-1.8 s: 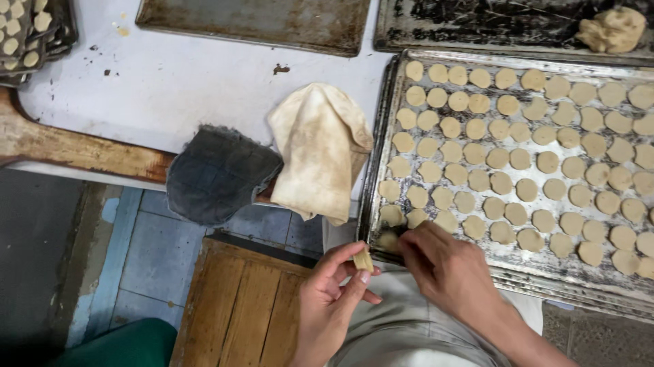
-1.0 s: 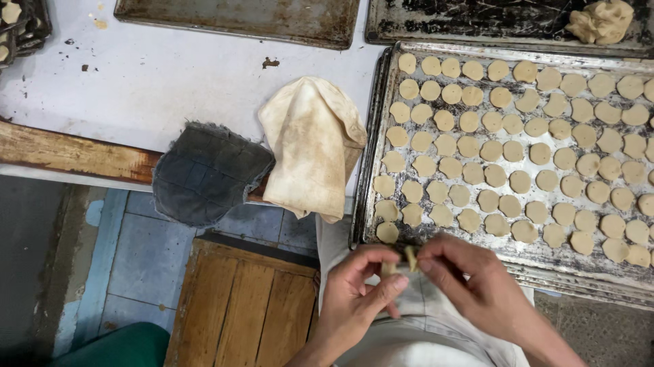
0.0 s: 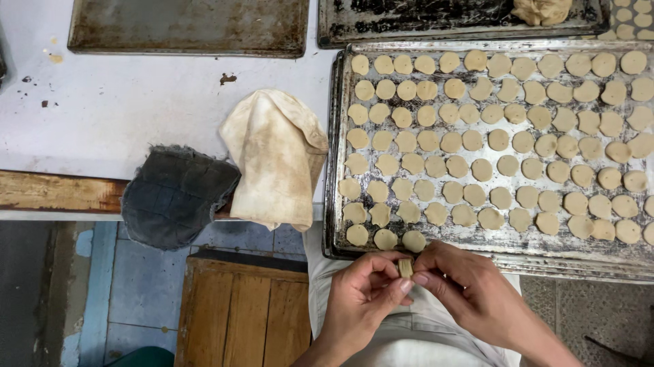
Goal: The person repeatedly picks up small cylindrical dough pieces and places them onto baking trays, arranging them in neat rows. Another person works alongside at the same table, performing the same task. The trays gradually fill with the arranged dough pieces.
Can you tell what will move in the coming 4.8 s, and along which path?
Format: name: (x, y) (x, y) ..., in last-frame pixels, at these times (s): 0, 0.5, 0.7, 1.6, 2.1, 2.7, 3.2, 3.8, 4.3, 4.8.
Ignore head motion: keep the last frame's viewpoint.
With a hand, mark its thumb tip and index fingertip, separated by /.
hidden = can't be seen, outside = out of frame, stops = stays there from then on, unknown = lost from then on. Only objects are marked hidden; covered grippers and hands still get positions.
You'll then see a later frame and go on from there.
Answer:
short stack of dough slices: (405, 268) (422, 268) (434, 271) (440, 282) (469, 279) (517, 248) stops
cylindrical stack of dough slices: hidden hidden hidden hidden hidden hidden hidden outside (530, 127) (504, 267)
left hand: (404, 283)/(399, 279) (422, 284)/(421, 280) (434, 282)/(434, 283) (449, 291)/(446, 291) (479, 284)/(481, 285) (487, 304)/(482, 292) (452, 290)/(454, 274) (411, 276)/(418, 251) (454, 264)/(448, 221) (512, 282)/(520, 250)
right hand: (419, 279)/(420, 272) (443, 279)/(444, 273) (478, 251)/(480, 246) (479, 261)/(479, 248) (487, 296)/(490, 282) (538, 246)/(556, 245) (548, 75)/(555, 65) outside (533, 146)/(508, 115) (534, 285)/(529, 278)

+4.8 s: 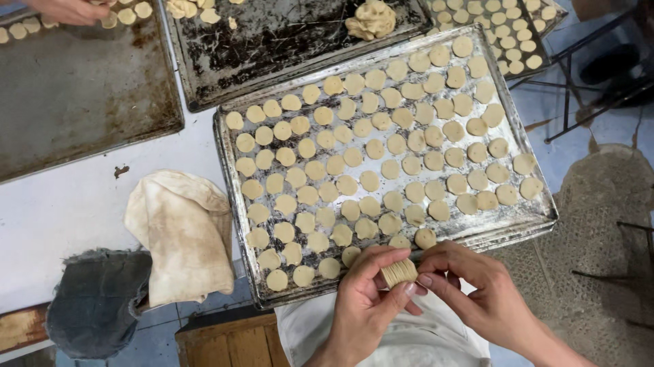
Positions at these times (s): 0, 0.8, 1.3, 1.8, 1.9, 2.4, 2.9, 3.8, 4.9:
cylindrical stack of dough slices: (399, 272) (430, 267) (452, 266) (479, 265) (487, 266) (519, 262) (495, 261) (245, 238) (199, 244)
left hand: (407, 285)/(407, 252) (440, 280)/(438, 252) (463, 280)/(463, 253) (490, 279)/(495, 255) (499, 281)/(507, 256) (532, 275)/(538, 255) (505, 274)/(510, 253) (246, 244)/(239, 222) (183, 249)/(192, 227)
right hand: (426, 281)/(423, 275) (460, 266)/(461, 256) (484, 267)/(487, 260) (535, 233)/(536, 232) (548, 218)/(558, 221) (562, 208)/(571, 198) (529, 201)/(534, 189) (542, 176)/(546, 177) (556, 159)/(517, 149)

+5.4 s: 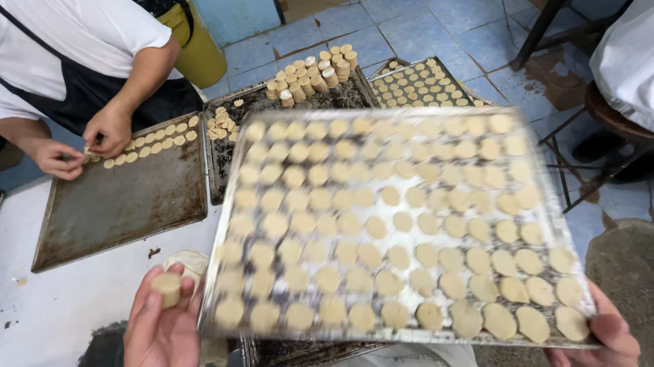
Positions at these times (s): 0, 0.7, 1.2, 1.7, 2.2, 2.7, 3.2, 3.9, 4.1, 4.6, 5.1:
silver baking tray of dough rounds: (393, 219) (530, 85) (455, 104) (430, 110) stops
cylindrical stack of dough slices: (166, 290) (162, 301) (166, 303) (190, 294) (307, 294) (242, 298) (220, 278) (231, 260) (247, 252) (263, 241) (279, 233)
round dough slice: hidden hidden hidden hidden hidden (285, 256) (242, 220) (250, 218) stops
left hand: (154, 302)/(161, 279) (161, 302)/(153, 292) (166, 304)/(157, 294) (199, 296)/(190, 279) (313, 301)/(314, 274) (247, 304)/(246, 279) (222, 283)/(221, 262) (235, 266)/(233, 246) (249, 256)/(249, 239) (267, 247)/(265, 230) (282, 236)/(283, 220)
right hand: (619, 315)/(544, 271) (552, 156)/(563, 137) (473, 160)/(478, 146) (504, 194)/(529, 161) (319, 300)/(328, 286) (277, 257)/(281, 256) (234, 222)/(241, 217) (261, 216)/(272, 210) (259, 243)/(263, 240) (276, 231)/(278, 228) (292, 225)/(296, 224)

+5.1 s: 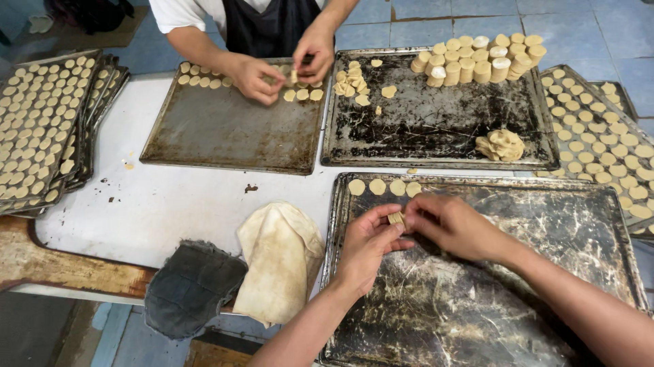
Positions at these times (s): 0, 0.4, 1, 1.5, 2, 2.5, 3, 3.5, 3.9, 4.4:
cylindrical stack of dough slices: (396, 219) (416, 221) (414, 230) (392, 232) (404, 224) (403, 221) (430, 217) (450, 223) (466, 224) (489, 221)
left hand: (401, 225)/(403, 207) (420, 228)/(423, 207) (412, 234)/(409, 237) (391, 236)/(387, 239) (404, 232)/(401, 234) (402, 226)/(403, 228) (428, 221)/(425, 231) (446, 228)/(446, 231) (463, 228)/(464, 233) (483, 225)/(488, 230)
right hand: (414, 217)/(414, 216) (433, 221)/(430, 219) (418, 202)/(419, 189) (505, 139)/(505, 138) (421, 229)/(419, 226) (425, 193)/(434, 190) (480, 192)/(483, 190) (464, 222)/(463, 221) (495, 202)/(501, 203) (507, 216)/(513, 214)

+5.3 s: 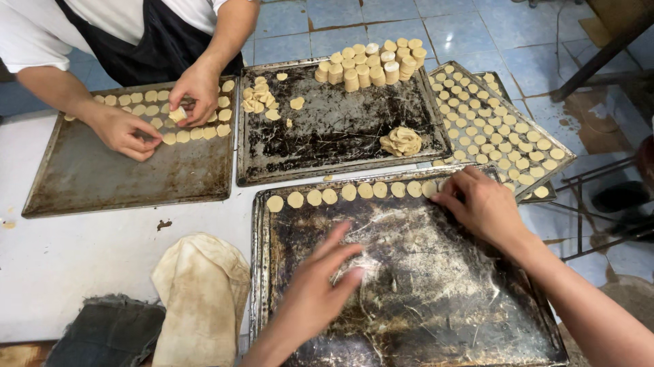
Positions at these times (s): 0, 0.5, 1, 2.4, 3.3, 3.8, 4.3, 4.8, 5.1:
cylindrical stack of dough slices: hidden (400, 65) (402, 74) (420, 252) (432, 242) (404, 260) (318, 293) (234, 295) (225, 281)
round dough slice: hidden hidden hidden hidden hidden hidden (383, 248) (274, 230) (279, 230)
left hand: (361, 272)/(361, 248) (222, 285)/(199, 258) (222, 288)/(197, 260) (422, 262)/(423, 236) (433, 251)/(434, 229) (410, 269)/(413, 243) (334, 292)/(345, 268) (254, 295)/(261, 271) (252, 282)/(252, 261)
right hand: (436, 197)/(454, 195) (434, 143)/(448, 143) (394, 92)/(410, 61) (436, 260)/(435, 255) (443, 260)/(445, 248) (477, 194)/(495, 201) (377, 248)/(377, 253) (264, 238)/(276, 232) (266, 271)/(274, 268)

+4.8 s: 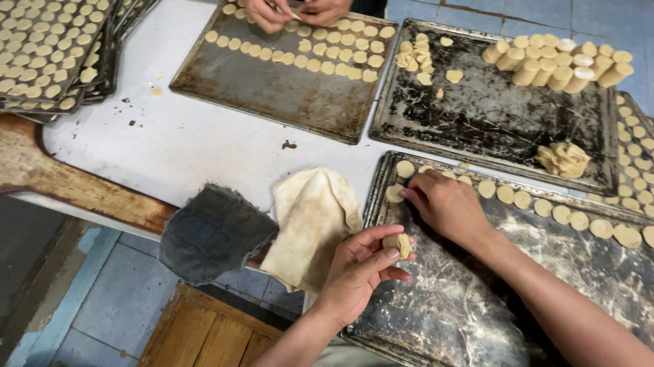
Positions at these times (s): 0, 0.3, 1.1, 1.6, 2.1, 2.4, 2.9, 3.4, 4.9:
cylindrical stack of dough slices: (396, 246) (378, 228) (411, 226) (453, 231) (466, 233) (475, 228) (494, 237) (515, 245) (565, 279)
round dough slice: hidden hidden (422, 219) (443, 204) stops
left hand: (393, 252)/(399, 231) (383, 237)/(383, 217) (417, 233)/(417, 213) (457, 242)/(461, 222) (469, 246)/(474, 218) (474, 239)/(474, 217) (491, 244)/(491, 245) (511, 249)/(512, 255) (562, 281)/(554, 284)
right hand: (402, 199)/(412, 197) (399, 233)/(402, 232) (437, 218)/(436, 216) (459, 205)/(457, 205) (478, 238)/(470, 243) (498, 225)/(493, 227) (510, 239)/(505, 241) (541, 232)/(542, 234) (576, 249)/(577, 230)

